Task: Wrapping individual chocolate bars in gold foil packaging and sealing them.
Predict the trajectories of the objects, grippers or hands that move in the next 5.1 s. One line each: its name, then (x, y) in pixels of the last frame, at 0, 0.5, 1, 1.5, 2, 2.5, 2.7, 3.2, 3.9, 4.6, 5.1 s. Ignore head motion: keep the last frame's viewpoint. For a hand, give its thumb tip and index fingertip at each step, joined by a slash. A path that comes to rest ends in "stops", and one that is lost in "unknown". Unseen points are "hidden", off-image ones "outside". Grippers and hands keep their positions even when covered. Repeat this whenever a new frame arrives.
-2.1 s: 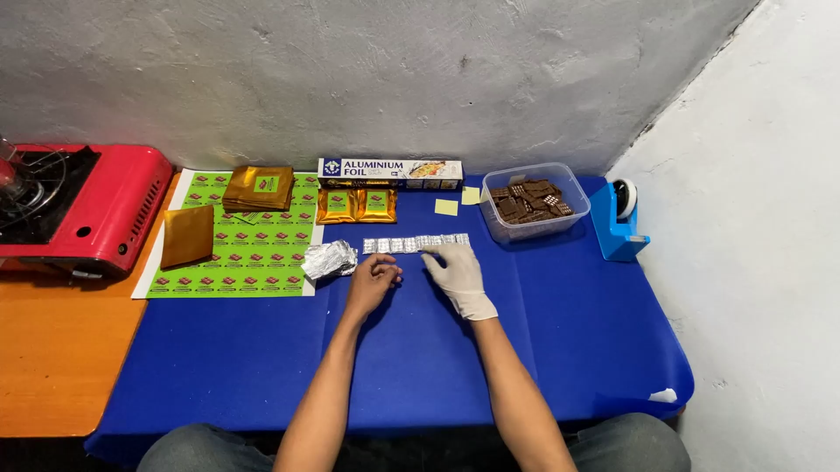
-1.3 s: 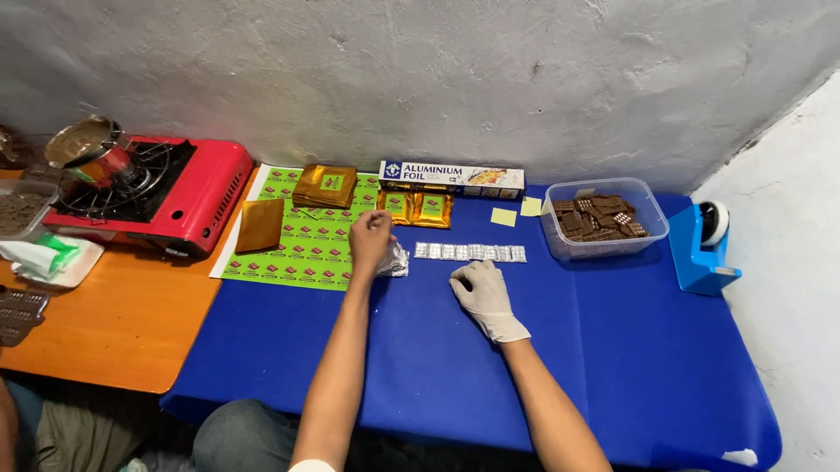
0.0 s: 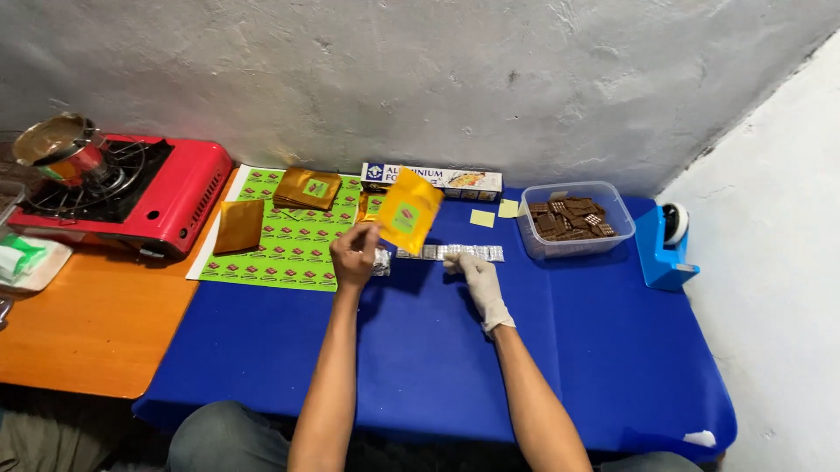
gold pouch with green label: (408, 211) (427, 277) (438, 271) (448, 283) (446, 289) (443, 297) (439, 289) (449, 271) (444, 277) stops
left hand: (376, 226)/(380, 228) (404, 265)/(400, 252) (438, 271)/(440, 266) (446, 272)/(451, 269) (443, 281)/(446, 280) (446, 279)/(444, 262) (454, 301)/(430, 244) (441, 301)/(433, 249) (445, 300)/(440, 254) (437, 304)/(425, 251) (436, 303)/(430, 261)
right hand: (456, 255)/(443, 257) (459, 281)/(455, 283) (455, 275)/(456, 276) (452, 278)/(451, 277) (459, 272)/(451, 265) (447, 280)/(446, 274) (452, 270)/(451, 268) (468, 264)/(467, 262) (439, 282)/(435, 277) (445, 283)/(445, 275) (438, 293)/(435, 272)

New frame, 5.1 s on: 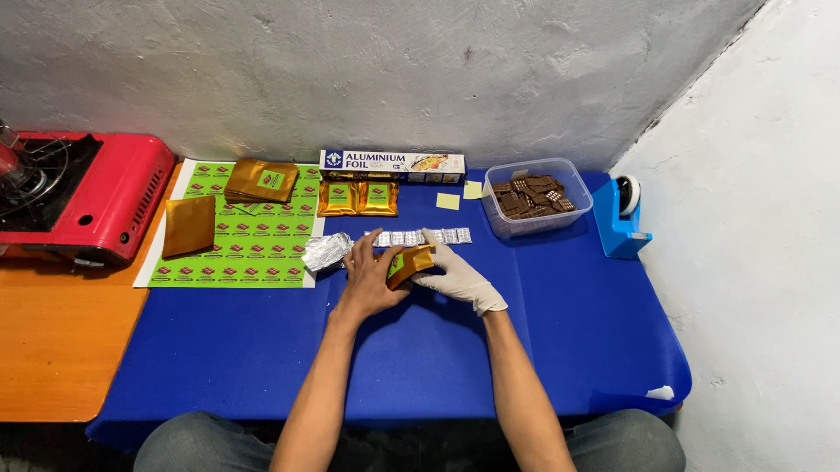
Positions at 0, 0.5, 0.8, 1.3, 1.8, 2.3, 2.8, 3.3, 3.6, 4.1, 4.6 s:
gold pouch with green label: (409, 265) (410, 273) (399, 272) (399, 274) (379, 272) (353, 274) (354, 277) (362, 278) (376, 280) (398, 286) (389, 290)
foil-wrapped chocolate bar: (370, 237) (370, 237) (370, 237) (370, 237) (370, 237) (370, 237) (368, 240) (390, 252) (409, 264) (428, 258) (402, 291)
left hand: (409, 292)/(399, 250) (401, 296)/(414, 262) (407, 297)/(412, 250) (409, 297)/(416, 263) (397, 283)/(393, 257) (368, 281)/(361, 258) (366, 282)/(363, 259) (376, 284)/(374, 260) (389, 288)/(389, 267) (405, 299)/(414, 275) (397, 304)/(411, 277)
right hand: (410, 281)/(406, 261) (407, 298)/(414, 277) (406, 284)/(409, 273) (398, 287)/(403, 281) (391, 289)/(387, 268) (377, 261)/(375, 245) (363, 249)/(368, 236) (388, 256)/(396, 254) (412, 267)/(415, 268) (433, 256)/(433, 253) (412, 291)/(416, 294)

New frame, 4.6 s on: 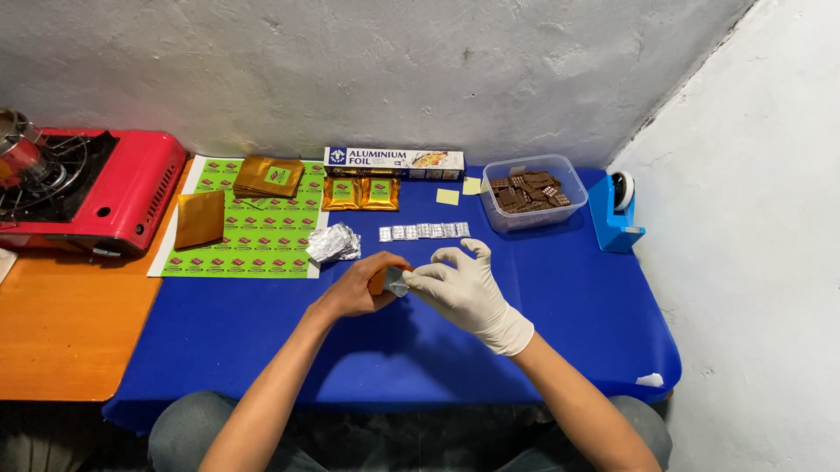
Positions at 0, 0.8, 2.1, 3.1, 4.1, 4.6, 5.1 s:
foil-wrapped chocolate bar: (386, 233) (386, 233) (386, 233) (386, 233) (379, 234) (382, 251) (395, 259)
left hand: (397, 294)/(410, 268) (400, 297)/(421, 281) (399, 289)/(408, 270) (381, 291)/(390, 273) stops
right hand: (410, 281)/(413, 284) (413, 301)/(420, 296) (417, 293)/(418, 275) (417, 290)/(410, 270) (380, 235)/(384, 233) (384, 252)/(385, 251) (397, 255)/(399, 255)

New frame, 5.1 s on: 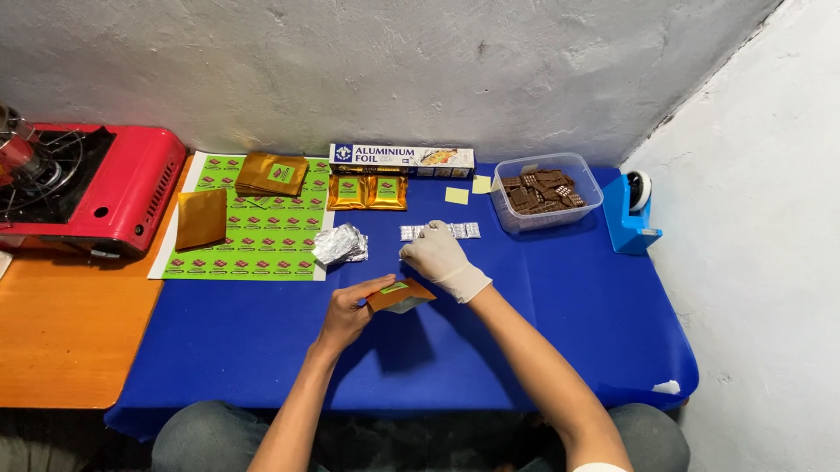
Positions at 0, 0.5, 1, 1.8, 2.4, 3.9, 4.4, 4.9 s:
gold pouch with green label: (400, 295) (399, 292) (399, 291) (403, 293) (410, 299) (414, 311) stops
foil-wrapped chocolate bar: (404, 262) (429, 278) (421, 291) hidden hidden hidden hidden hidden
left hand: (389, 296)/(396, 281) (386, 293)/(396, 279) (388, 293)/(398, 278) (393, 294)/(404, 279) (399, 298)/(415, 286) (412, 309)/(418, 298) stops
right hand: (404, 257)/(406, 256) (443, 277)/(440, 274) (435, 289)/(431, 290) (424, 294)/(424, 302) (417, 301)/(416, 302) (422, 307)/(424, 298) (422, 302)/(425, 298) (421, 313)/(424, 294)

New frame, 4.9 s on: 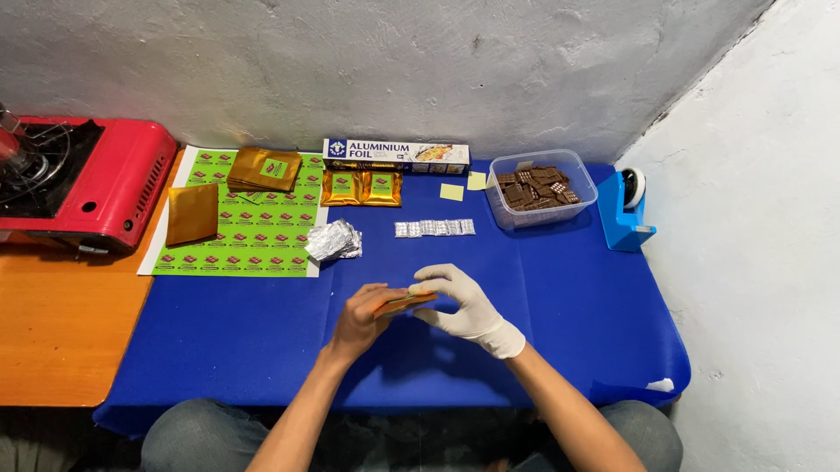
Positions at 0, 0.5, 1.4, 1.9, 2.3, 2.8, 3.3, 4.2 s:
gold pouch with green label: (404, 303) (400, 301) (408, 319) (408, 315) (402, 315) (413, 307) (405, 279) (410, 296)
left hand: (402, 302)/(405, 298) (395, 298)/(398, 290) (405, 311)/(408, 312) (407, 313)/(411, 303) (408, 307)/(412, 300) (406, 306)/(408, 297) (395, 289)/(393, 288) (413, 297)/(386, 262)
right hand: (412, 310)/(415, 291) (408, 312)/(414, 309) (403, 348)/(417, 323) (415, 341)/(427, 326) (405, 347)/(415, 326) (422, 333)/(423, 274) (414, 299)/(415, 281) (411, 299)/(414, 284)

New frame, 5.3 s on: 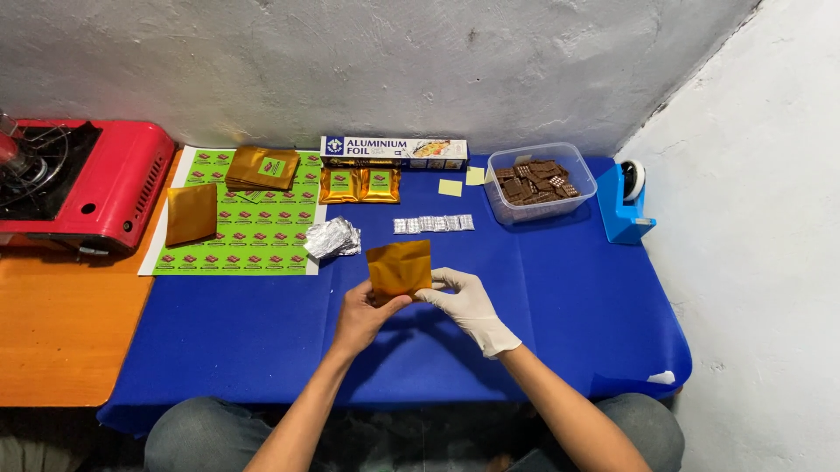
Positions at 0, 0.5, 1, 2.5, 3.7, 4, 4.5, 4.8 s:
gold pouch with green label: (399, 270) (403, 297) (406, 296) (418, 302) (415, 328) (412, 313) (398, 319) (397, 322)
left hand: (414, 299)/(404, 289) (411, 299)/(410, 292) (412, 299)/(413, 294) (418, 320)/(434, 298) (413, 335)/(433, 306) (420, 312)/(430, 294) (408, 312)/(412, 298) (412, 319)/(405, 292)
right hand: (413, 295)/(415, 277) (420, 301)/(423, 282) (433, 284)/(425, 290) (424, 317)/(416, 298) (425, 341)/(429, 338) (415, 337)/(429, 321) (404, 362)/(415, 331) (400, 364)/(409, 337)

